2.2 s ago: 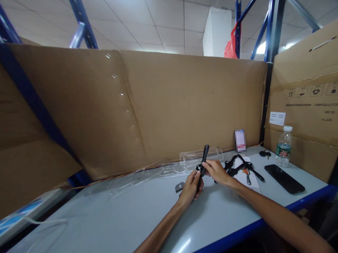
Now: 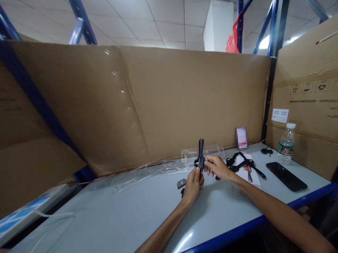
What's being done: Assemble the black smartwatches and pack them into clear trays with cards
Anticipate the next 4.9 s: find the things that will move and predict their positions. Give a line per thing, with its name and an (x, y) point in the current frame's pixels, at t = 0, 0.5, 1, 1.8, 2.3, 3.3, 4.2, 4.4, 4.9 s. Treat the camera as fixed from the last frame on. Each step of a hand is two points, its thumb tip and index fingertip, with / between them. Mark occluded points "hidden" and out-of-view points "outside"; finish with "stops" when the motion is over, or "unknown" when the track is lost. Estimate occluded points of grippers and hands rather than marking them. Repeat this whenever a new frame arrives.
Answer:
black two-handled spokeshave: (200, 162) (199, 162) (197, 164) (204, 161) (218, 163) (239, 167) stops
black two-handled spokeshave: (234, 169) (234, 169) (234, 169) (234, 169) (234, 169) (228, 171) (220, 166) (208, 157) (164, 161)

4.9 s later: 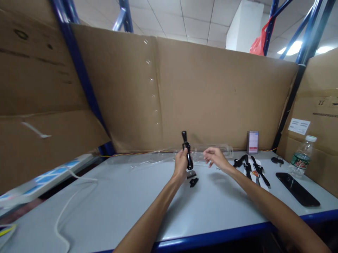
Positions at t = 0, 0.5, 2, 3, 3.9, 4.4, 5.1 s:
black two-handled spokeshave: (187, 149) (187, 150) (205, 156) (212, 158) (215, 157) (217, 155) (212, 156)
flat grey metal blade: (191, 174) hidden (214, 161) (212, 162) (210, 160) (211, 159) (216, 161)
left hand: (189, 146)/(190, 153) (189, 146)/(191, 153) (201, 154)/(201, 161) (205, 156)/(204, 169) (213, 162)/(209, 168) (213, 161)/(210, 166) (204, 154)/(206, 163)

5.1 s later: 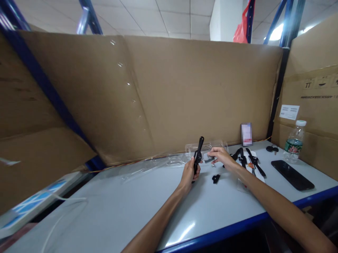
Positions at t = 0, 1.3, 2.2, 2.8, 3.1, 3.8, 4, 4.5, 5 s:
flat grey metal blade: (209, 160) (203, 159) (204, 159) (204, 159) (204, 159) (200, 161) (202, 162) hidden hidden
small black clamp cap: (216, 179) (216, 179) (216, 179) (216, 179) (216, 179) (207, 162) (205, 159) stops
left hand: (195, 154)/(201, 163) (204, 161)/(200, 165) (207, 162)/(204, 167) (207, 161)/(204, 167) (207, 161)/(204, 166) (202, 161)/(201, 165) (204, 164)/(202, 166) (208, 164)/(203, 167) (206, 162)/(202, 166)
right hand: (207, 153)/(211, 155) (202, 159)/(208, 162) (202, 157)/(206, 160) (202, 157)/(207, 161) (204, 156)/(208, 160) (208, 165)/(212, 164) (205, 157)/(208, 159) (202, 161)/(208, 163) (208, 154)/(209, 161)

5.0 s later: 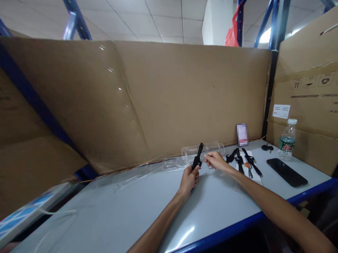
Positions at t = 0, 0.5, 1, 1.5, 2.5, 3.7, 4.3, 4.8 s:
small silver screw: hidden (210, 168) (205, 160) (202, 164) (201, 166) hidden hidden (202, 167)
right hand: (205, 157)/(205, 163) (213, 168)/(210, 167) (205, 162)/(204, 160) (203, 166)/(199, 164) (200, 165)/(201, 167) (205, 168)/(202, 170) (201, 166)/(199, 167) (205, 167)/(202, 172)

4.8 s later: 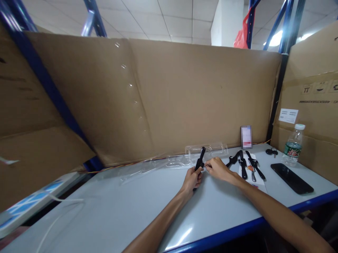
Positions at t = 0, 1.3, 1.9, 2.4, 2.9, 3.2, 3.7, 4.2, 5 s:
left hand: (206, 166)/(202, 170) (207, 165)/(202, 169) (208, 167)/(203, 171) (209, 170)/(204, 173) (205, 171)/(204, 173) (207, 171)/(206, 174) stops
right hand: (208, 167)/(205, 171) (205, 161)/(206, 162) (205, 163)/(204, 165) (206, 164)/(205, 166) (204, 164)/(206, 167) (202, 163)/(205, 170) stops

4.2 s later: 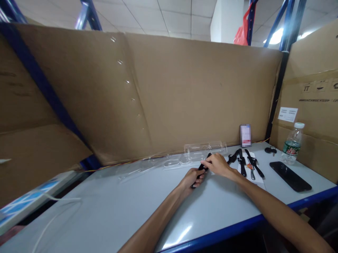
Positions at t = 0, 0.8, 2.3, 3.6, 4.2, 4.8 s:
black two-handled spokeshave: (202, 167) (202, 168) (200, 157) (198, 156) (196, 155) (199, 157)
left hand: (207, 171)/(205, 173) (207, 171)/(205, 173) (203, 160)/(201, 170) (203, 160)/(199, 172) (201, 156)/(199, 170) (202, 165)/(202, 166)
right hand: (202, 161)/(205, 168) (201, 162)/(205, 168) (202, 155)/(206, 161) (201, 152)/(200, 162) (201, 155)/(201, 165) (199, 156)/(201, 164)

